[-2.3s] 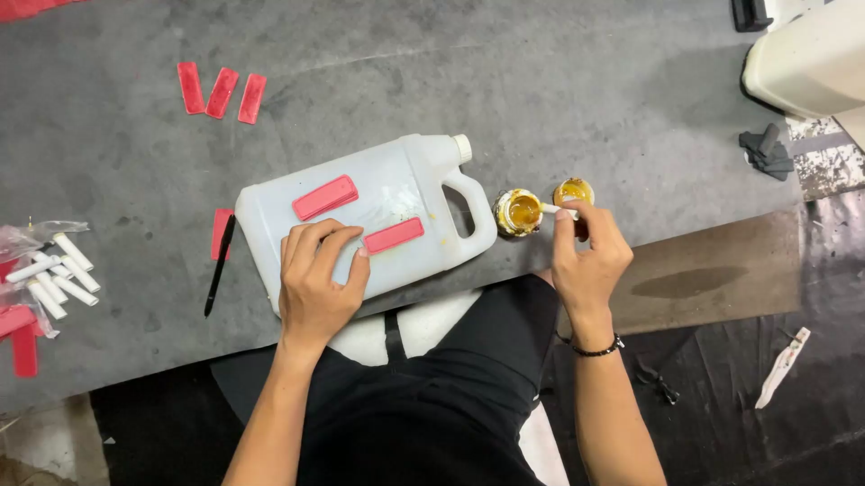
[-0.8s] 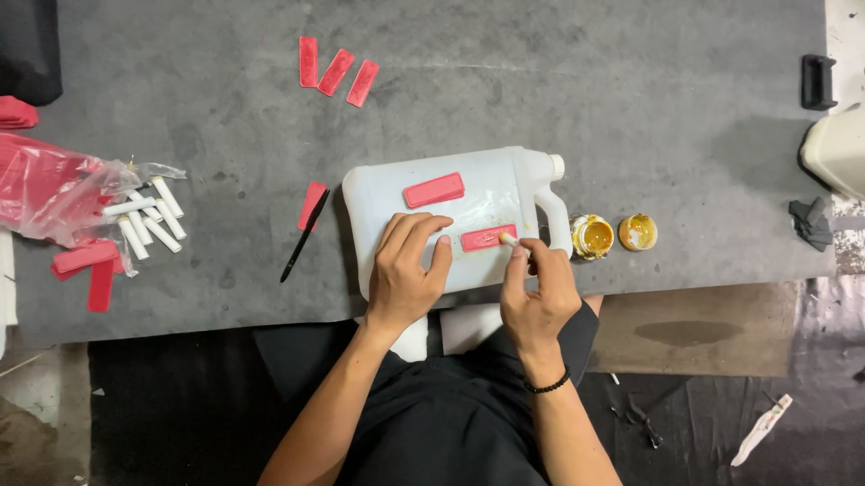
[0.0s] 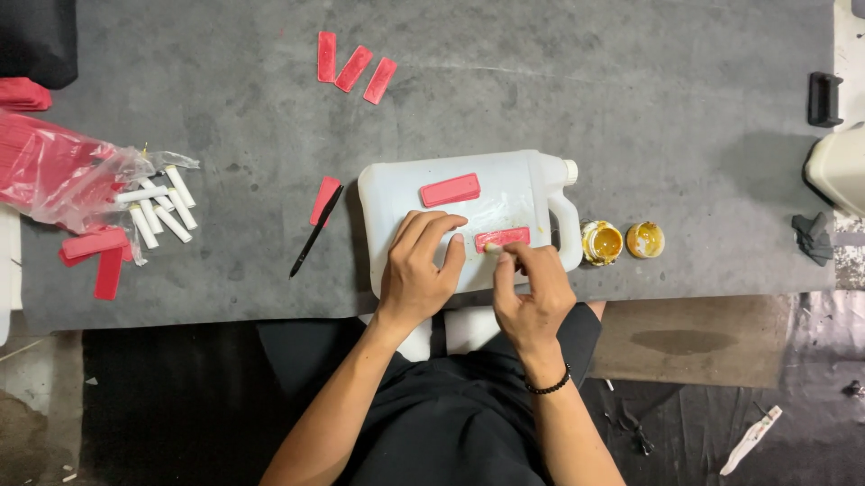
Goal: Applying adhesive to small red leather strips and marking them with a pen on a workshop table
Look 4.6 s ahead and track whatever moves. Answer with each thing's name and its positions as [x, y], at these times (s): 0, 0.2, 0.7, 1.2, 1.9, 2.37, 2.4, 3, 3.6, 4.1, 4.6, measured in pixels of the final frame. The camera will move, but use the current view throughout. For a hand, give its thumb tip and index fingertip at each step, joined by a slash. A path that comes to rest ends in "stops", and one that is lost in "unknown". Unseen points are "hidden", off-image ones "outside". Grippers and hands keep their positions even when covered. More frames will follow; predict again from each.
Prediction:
white glue applicator stick: [497, 248] [485, 246] [483, 246] [493, 248] [514, 250] [517, 247] [506, 250] [518, 235] [543, 245] [526, 240] [531, 232]
right hand: [506, 248]/[502, 246] [495, 247]/[490, 244] [493, 246]/[488, 243] [504, 255]/[499, 250] [523, 253]/[521, 249] [525, 256]/[521, 252] [517, 257]/[513, 253] [529, 241]/[525, 236] [554, 240]/[551, 240] [532, 247]/[528, 244] [545, 233]/[540, 229]

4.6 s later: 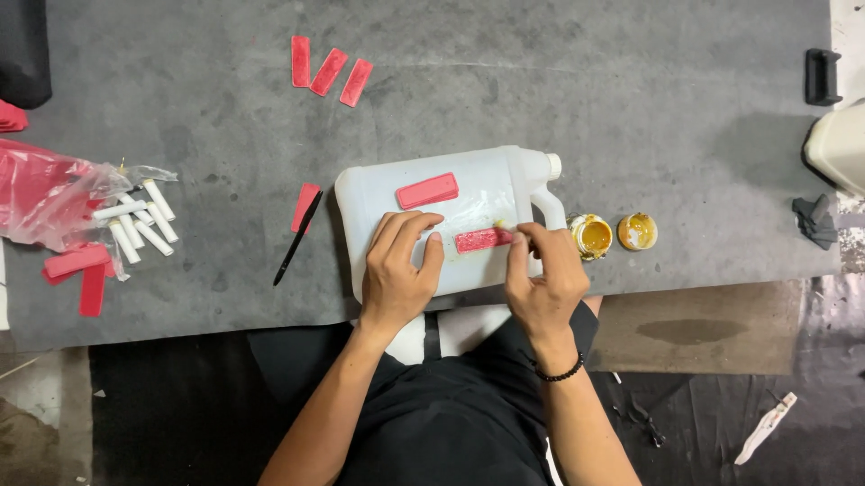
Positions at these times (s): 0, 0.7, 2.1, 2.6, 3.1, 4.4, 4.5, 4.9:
white glue applicator stick: [508, 229] [499, 231] [518, 238] [520, 241] [469, 256] [517, 241] [515, 246] [508, 253]
right hand: [523, 230]/[517, 226] [511, 232]/[508, 229] [523, 242]/[519, 239] [531, 246]/[528, 244] [478, 260]/[473, 258] [529, 243]/[525, 240] [529, 249]/[524, 246] [517, 256]/[513, 254]

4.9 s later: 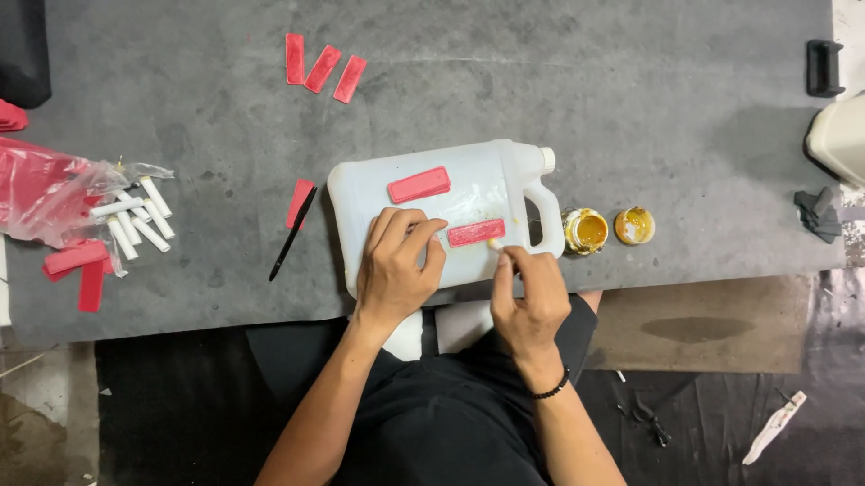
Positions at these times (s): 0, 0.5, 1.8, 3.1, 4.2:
white glue applicator stick: [499, 247] [553, 226] [542, 217] [247, 304] [224, 159]
black pen: [293, 234] [293, 234] [293, 234] [293, 234] [302, 268]
red leather strip: [476, 232] [476, 232] [337, 127] [336, 81] [336, 81]
left hand: [430, 232]/[443, 226] [435, 241]/[452, 234] [306, 145]/[296, 137] [255, 309]/[277, 301] [237, 168]/[223, 173]
right hand: [508, 250]/[504, 247] [573, 236]/[567, 230] [562, 227]/[560, 219] [271, 307]/[280, 306] [284, 268]/[278, 259]

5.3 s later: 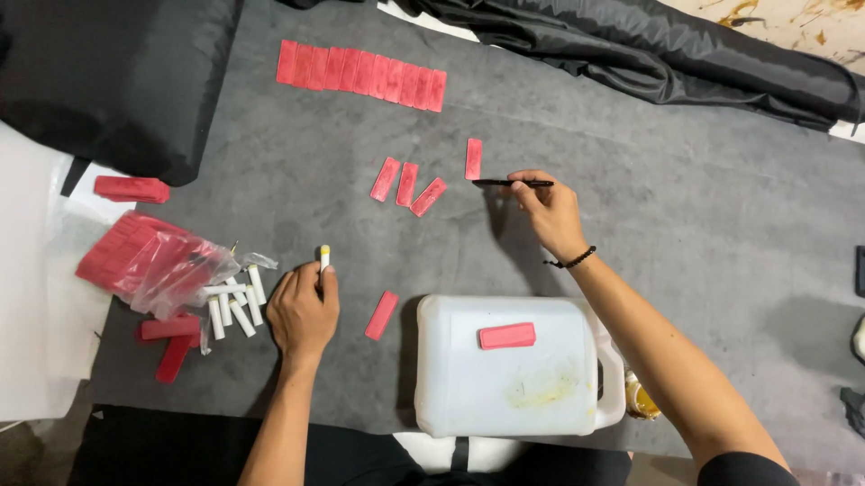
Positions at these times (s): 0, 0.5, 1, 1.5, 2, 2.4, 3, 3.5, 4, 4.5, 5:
black pen: [512, 182] [503, 145] [518, 120] [505, 93] [495, 99] [492, 85] [498, 76] [447, 206] [496, 142] [538, 108] [523, 89]
red leather strip: [473, 158] [469, 120] [471, 94] [465, 90] [460, 85] [454, 87] stops
red leather strip: [428, 196] [428, 196] [428, 196] [428, 196] [428, 196] [428, 196] [428, 196] [428, 196] [481, 136] [494, 119] [478, 108]
right hand: [514, 185]/[508, 180] [503, 142]/[498, 137] [529, 117]/[518, 115] [519, 88]/[506, 88] [509, 95]/[495, 97] [504, 81]/[489, 81] [510, 71]/[499, 69] [452, 204]/[444, 207] [503, 137]/[495, 145] [549, 102]/[538, 109] [533, 81]/[520, 91]

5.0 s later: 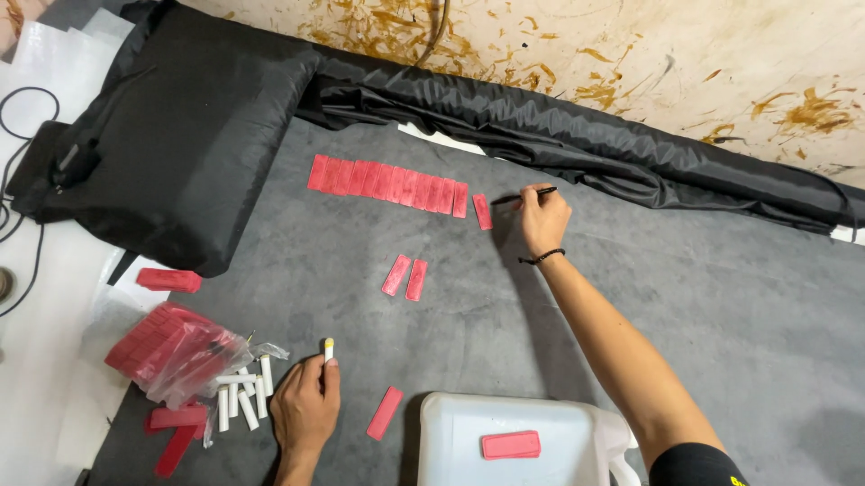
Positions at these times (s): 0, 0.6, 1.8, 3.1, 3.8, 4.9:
white glue applicator stick: [328, 351] [330, 351] [330, 350] [330, 350] [331, 351] [439, 229]
black pen: [523, 196] [515, 205] [500, 210] [498, 192] [502, 226] [552, 244]
red leather strip: [459, 200] [459, 200] [459, 200] [455, 209] [442, 258] [442, 258]
red leather strip: [482, 212] [474, 204] [471, 201] [465, 221] [447, 251] [481, 248]
left hand: [329, 362]/[328, 365] [330, 363]/[327, 365] [329, 362]/[328, 365] [329, 362]/[328, 363] [330, 364]/[329, 364] [431, 237]/[425, 246]
right hand: [530, 193]/[519, 201] [522, 202]/[513, 210] [507, 208]/[498, 212] [503, 187]/[494, 192] [496, 225]/[505, 241] [479, 267]/[470, 230]

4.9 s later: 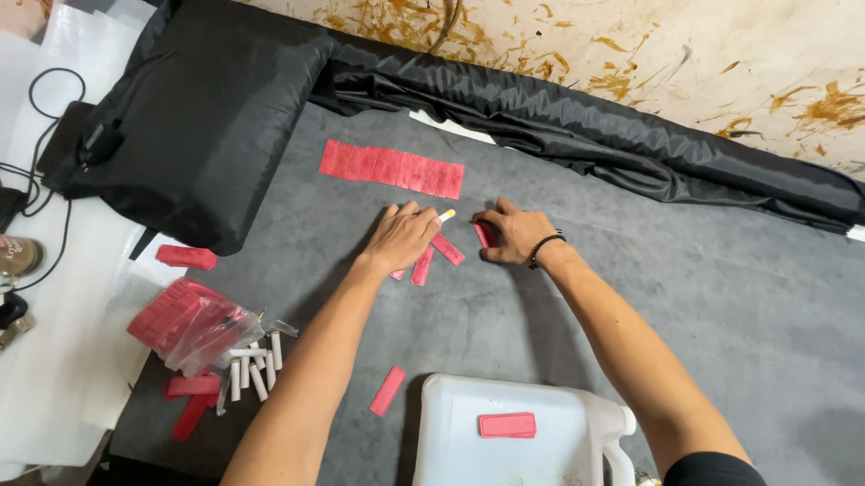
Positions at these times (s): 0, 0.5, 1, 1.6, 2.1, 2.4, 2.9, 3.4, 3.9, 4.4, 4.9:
white glue applicator stick: [445, 216] [421, 206] [351, 308] [354, 301] stops
black pen: [557, 235] [554, 222] [547, 227] [541, 211] [525, 199] [516, 182] [515, 169] [500, 156] [495, 156] [500, 158] [469, 221]
red leather strip: [485, 236] [493, 235] [493, 235] [496, 210] [488, 199] [487, 199] [475, 188] [466, 182] stops
left hand: [436, 223]/[430, 232] [418, 214]/[422, 225] [350, 318]/[355, 324] [352, 310]/[352, 313] stops
right hand: [483, 255]/[476, 218] [553, 210]/[540, 218] [550, 219]/[542, 224] [543, 205]/[537, 209] [531, 195]/[523, 201] [522, 174]/[515, 180] [520, 162]/[517, 175] [503, 151]/[498, 159] [495, 148]/[492, 152] [501, 154]/[498, 157] [470, 215]/[463, 220]

